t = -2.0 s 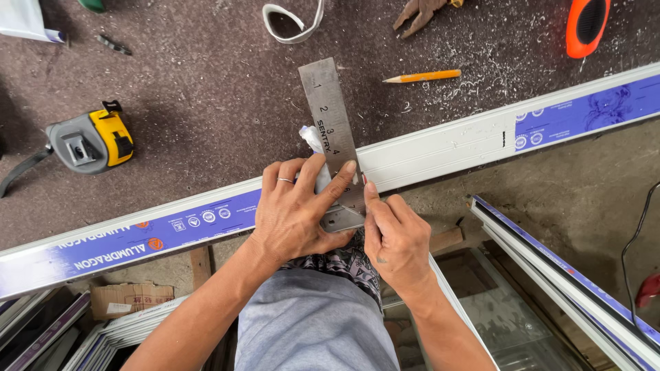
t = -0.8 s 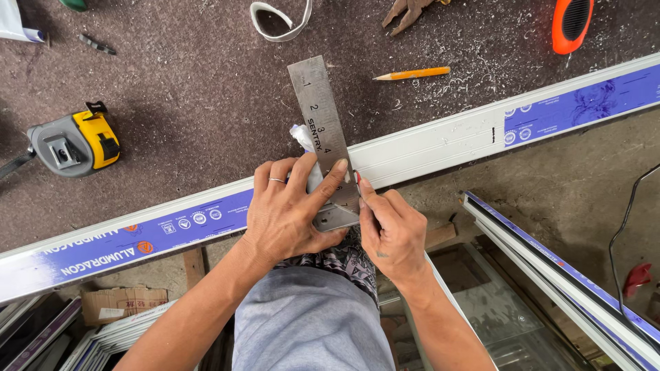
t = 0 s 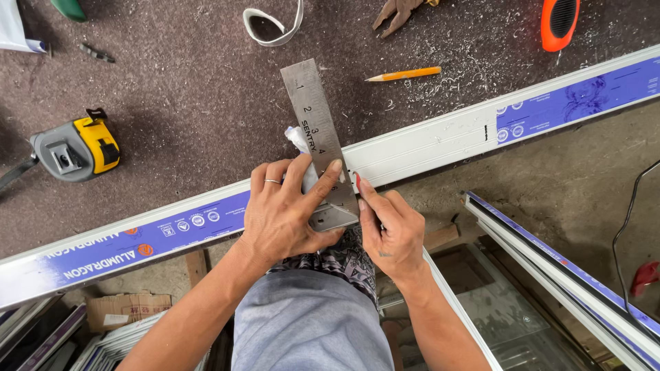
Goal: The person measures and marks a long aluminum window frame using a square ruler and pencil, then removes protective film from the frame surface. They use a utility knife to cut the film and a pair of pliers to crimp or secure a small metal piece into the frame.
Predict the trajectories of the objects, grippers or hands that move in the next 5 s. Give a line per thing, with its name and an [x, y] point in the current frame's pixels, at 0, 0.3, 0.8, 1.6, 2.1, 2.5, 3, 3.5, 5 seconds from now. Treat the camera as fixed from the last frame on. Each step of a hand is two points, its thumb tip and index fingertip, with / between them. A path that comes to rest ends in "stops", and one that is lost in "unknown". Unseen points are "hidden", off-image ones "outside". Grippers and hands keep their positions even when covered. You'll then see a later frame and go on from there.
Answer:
red hooked scoring knife: [359, 188] [356, 188] [357, 195] [362, 189] [358, 183] [360, 194] [383, 200] [360, 180] [361, 181]
right hand: [363, 199]/[362, 178] [360, 199]/[358, 179] [363, 211]/[357, 190] [364, 200]/[364, 179] [365, 201]/[359, 176] [365, 211]/[361, 191] [378, 204]/[389, 180] [365, 195]/[363, 172] [367, 197]/[363, 174]

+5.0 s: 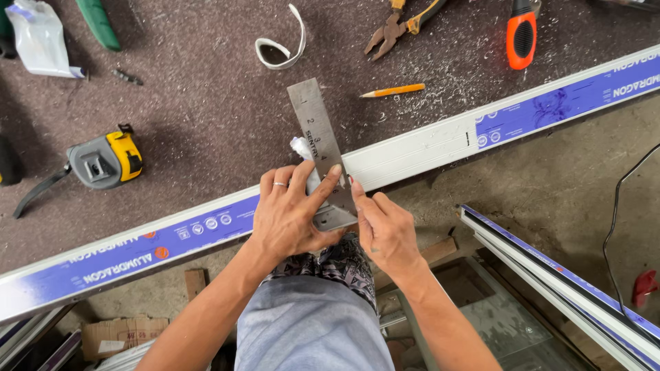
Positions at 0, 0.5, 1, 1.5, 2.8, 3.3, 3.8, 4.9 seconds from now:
steel try square: [322, 148] [337, 174] [341, 209] [264, 90] stops
red hooked scoring knife: [353, 188] [368, 218] [431, 211] [431, 244] [367, 308] [375, 286] [379, 289] [390, 309]
loose scrap of white and purple film: [41, 41] [41, 41] [41, 41] [41, 41] [355, 293] [356, 297] [358, 289] [393, 302]
left hand: [339, 232]/[337, 169] [348, 245]/[346, 184] [352, 279]/[350, 229] [101, 54]/[84, 61] [365, 336]/[371, 312] [370, 328]/[378, 307] [361, 305]/[365, 289] [387, 335]/[387, 322]
right hand: [359, 202]/[354, 181] [374, 224]/[372, 205] [428, 220]/[446, 195] [430, 250]/[435, 234] [375, 325]/[375, 316] [376, 314]/[384, 279] [387, 311]/[386, 281] [384, 301]/[383, 306]

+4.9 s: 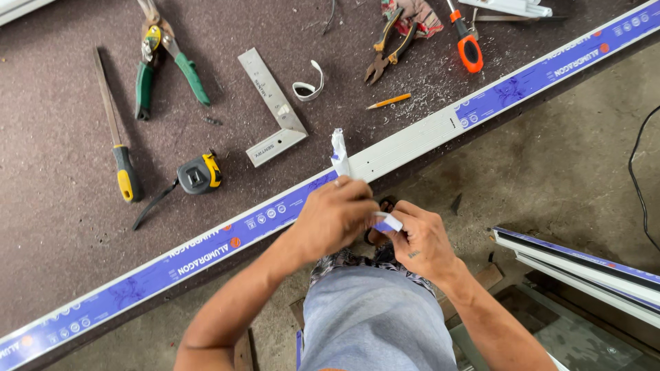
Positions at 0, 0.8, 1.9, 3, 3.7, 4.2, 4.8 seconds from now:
red hooked scoring knife: [386, 227] hidden [393, 207] hidden [373, 244] [371, 236] [360, 223]
loose scrap of white and purple film: [386, 221] [379, 240] [393, 232] [377, 238] [393, 257] [396, 251] [371, 250]
left hand: [378, 224]/[375, 213] [375, 223]/[367, 233] [388, 228]/[374, 217] [364, 218]/[364, 227] [375, 257]/[376, 235] [386, 256]/[378, 260] [364, 256]/[351, 258]
right hand: [380, 224]/[379, 224] [394, 235]/[389, 227] [402, 210]/[398, 209] [381, 233]/[372, 220] [388, 248]/[387, 258] [386, 242]/[382, 242] [375, 232]/[371, 228]

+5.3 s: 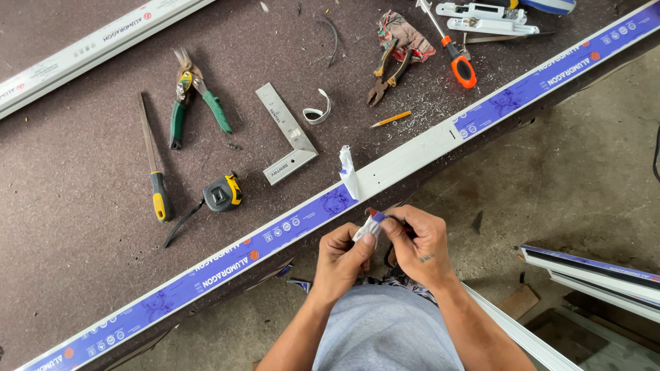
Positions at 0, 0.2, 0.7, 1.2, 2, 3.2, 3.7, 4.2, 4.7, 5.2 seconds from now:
red hooked scoring knife: [374, 214] [374, 205] [369, 216] [365, 228] hidden [363, 221] [355, 236] hidden hidden hidden
loose scrap of white and purple film: [368, 227] [374, 218] [356, 228] [359, 225] [373, 260] [363, 227] [353, 240] [372, 246] [372, 249] [377, 252]
left hand: [371, 236]/[370, 249] [376, 234]/[369, 252] [362, 240]/[359, 241] [346, 216]/[359, 224] [363, 276]/[367, 255] [368, 238]/[365, 240] [358, 253]/[351, 209] [358, 262]/[373, 249] [367, 261]/[374, 248] [371, 245]/[370, 242]
right hand: [383, 222]/[380, 221] [384, 205]/[385, 203] [369, 224]/[364, 216] [361, 244]/[370, 229] [378, 268]/[380, 269] [374, 227]/[375, 223] [366, 242]/[363, 240] [376, 248]/[371, 253] [379, 255]/[380, 253] [386, 253]/[383, 244]

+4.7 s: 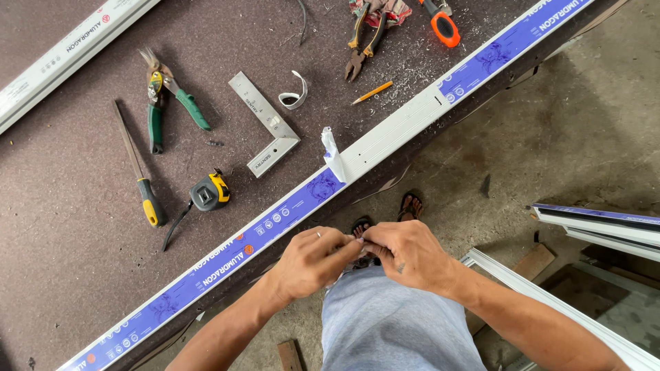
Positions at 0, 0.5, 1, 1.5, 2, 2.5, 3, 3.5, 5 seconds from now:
red hooked scoring knife: hidden hidden [380, 235] [415, 204] [487, 115] [489, 40] [503, 75] [518, 96] [375, 208]
loose scrap of white and purple film: [360, 241] [365, 244] [372, 234] [417, 209] [485, 113] [474, 39] [491, 79] [516, 97] [374, 209]
left hand: [355, 254]/[362, 240] [358, 237]/[358, 233] [374, 246]/[377, 235] [415, 208]/[417, 209] [486, 116]/[479, 115] [479, 91]/[425, 109] [453, 160]/[433, 167] [457, 160]/[431, 172] [300, 223]/[285, 259]
right hand: [368, 247]/[369, 244] [375, 245]/[370, 235] [382, 237]/[383, 222] [423, 217]/[417, 192] [496, 117]/[480, 108] [488, 38]/[472, 34] [505, 76]/[486, 76] [532, 94]/[508, 94] [380, 206]/[364, 210]

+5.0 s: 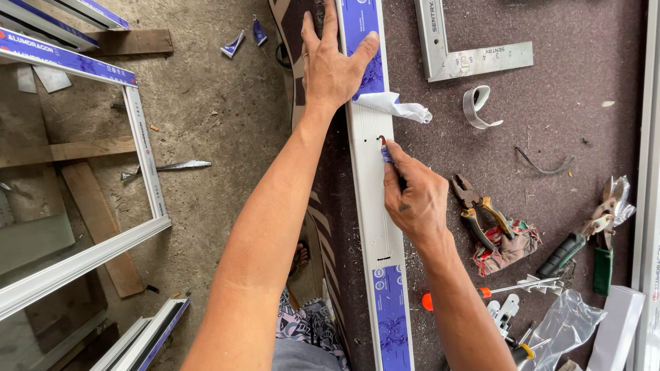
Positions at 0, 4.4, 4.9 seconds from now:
red hooked scoring knife: [388, 157] [392, 131] [391, 230]
loose scrap of white and purple film: [387, 155] [390, 138] hidden
right hand: [388, 164]/[389, 141] [399, 147]/[394, 128] [394, 249]/[394, 220]

